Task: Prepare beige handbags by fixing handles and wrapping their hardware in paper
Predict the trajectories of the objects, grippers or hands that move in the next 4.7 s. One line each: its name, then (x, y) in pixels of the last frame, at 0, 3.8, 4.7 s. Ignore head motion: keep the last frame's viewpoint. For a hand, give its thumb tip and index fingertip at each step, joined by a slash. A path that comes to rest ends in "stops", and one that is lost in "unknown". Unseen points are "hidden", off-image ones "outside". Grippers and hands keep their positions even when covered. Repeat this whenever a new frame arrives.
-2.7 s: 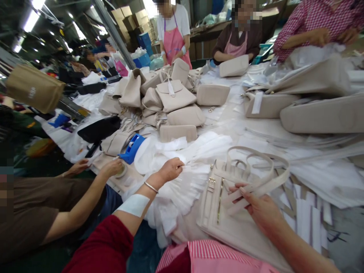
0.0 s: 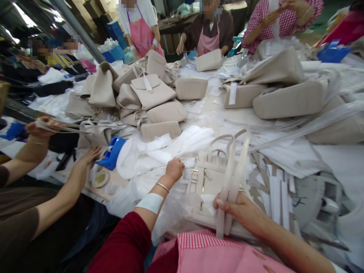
beige handbag with long straps: (216, 193) (229, 186) (231, 209)
translucent white wrapping sleeve: (169, 199) hidden (191, 204)
left hand: (183, 167)/(184, 169) (182, 143)/(178, 125) (213, 172)/(209, 168)
right hand: (216, 199)/(216, 208) (250, 182)/(241, 182) (249, 169)/(242, 171)

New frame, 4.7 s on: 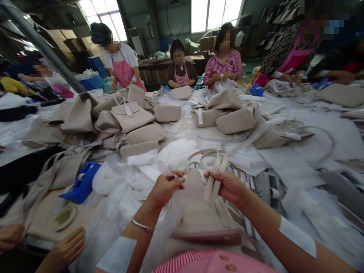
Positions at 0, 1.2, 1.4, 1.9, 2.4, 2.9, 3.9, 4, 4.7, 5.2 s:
beige handbag with long straps: (202, 209) (208, 219) (209, 220) (207, 225) (207, 219) (208, 218) (206, 221) (206, 224) (210, 214) (211, 212)
translucent white wrapping sleeve: (169, 212) (174, 218) (170, 220) (169, 227) (168, 233) (169, 232) (167, 224) (168, 226) (177, 225) (181, 224)
left hand: (185, 179)/(183, 177) (190, 180)/(188, 183) (191, 181)/(191, 178) (191, 184)/(192, 179) (192, 188)/(186, 195) (196, 191)/(193, 198) (192, 182)/(190, 189) (195, 181)/(194, 187) (188, 187)/(192, 188) (194, 186)/(196, 187)
right hand: (210, 172)/(207, 175) (203, 186)/(198, 186) (202, 185)/(198, 185) (201, 191)/(197, 192) (218, 171)/(216, 173) (208, 168)/(209, 172) (205, 184)/(195, 195) (201, 192)/(191, 202) (232, 149)/(215, 157) (232, 150)/(214, 155)

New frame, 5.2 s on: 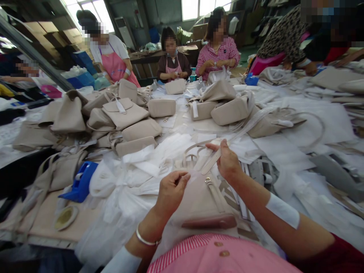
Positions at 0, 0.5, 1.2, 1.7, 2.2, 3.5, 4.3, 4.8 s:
translucent white wrapping sleeve: (176, 212) (178, 218) (182, 215) (183, 217) (183, 217) (179, 217) (176, 214) (176, 221)
left hand: (188, 176)/(191, 177) (197, 183)/(195, 192) (198, 187)/(195, 191) (196, 189)/(192, 192) (197, 189)/(194, 193) (197, 190)/(192, 192) (192, 183)/(190, 184) (184, 192)/(184, 190)
right hand: (225, 139)/(208, 145) (226, 138)/(208, 144) (227, 138)/(205, 142) (229, 138)/(204, 140) (226, 142)/(204, 143) (225, 139)/(204, 141) (197, 177)/(183, 175) (200, 152)/(195, 151)

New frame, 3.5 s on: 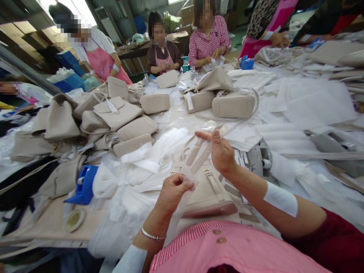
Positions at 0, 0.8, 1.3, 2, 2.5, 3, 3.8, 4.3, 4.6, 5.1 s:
beige handbag with long straps: (206, 191) (200, 196) (202, 194) (201, 200) (201, 198) (199, 197) (198, 199) (198, 196) (197, 201) (196, 201)
translucent white wrapping sleeve: (177, 211) (174, 209) (176, 215) (174, 218) (172, 218) (170, 215) (164, 215) (162, 218) (152, 233) (164, 215)
left hand: (193, 183)/(190, 186) (188, 176)/(187, 177) (181, 186)/(182, 184) (184, 179)/(177, 185) (181, 181)/(174, 189) (182, 174)/(174, 183) (177, 173)/(177, 166) outside unknown
right hand: (217, 130)/(197, 134) (192, 171)/(178, 170) (194, 145)/(190, 144) (190, 153)/(178, 154) (184, 155)/(173, 154) (180, 165)/(172, 162) (176, 162)/(176, 158) (182, 149)/(182, 144) (174, 166)/(174, 161) (178, 163)/(175, 158)

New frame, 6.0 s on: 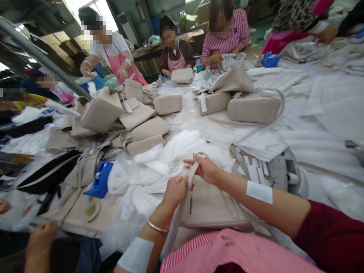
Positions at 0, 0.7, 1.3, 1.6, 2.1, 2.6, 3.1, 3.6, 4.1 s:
translucent white wrapping sleeve: (176, 216) (177, 213) (180, 205) (179, 204) (180, 203) (180, 202) (183, 201) (184, 200) (184, 198)
left hand: (188, 175)/(192, 186) (186, 174)/(189, 185) (190, 171)/(194, 181) (191, 170)/(193, 179) (194, 171)/(193, 167) (195, 174)/(197, 168) (193, 173)/(195, 175) unknown
right hand: (195, 155)/(187, 163) (194, 162)/(189, 171) (199, 162)/(197, 166) (197, 169)/(198, 175) (199, 172)/(200, 174) (201, 172)/(201, 174) (204, 173)/(203, 171) (209, 169)/(210, 171) (209, 166)/(209, 167)

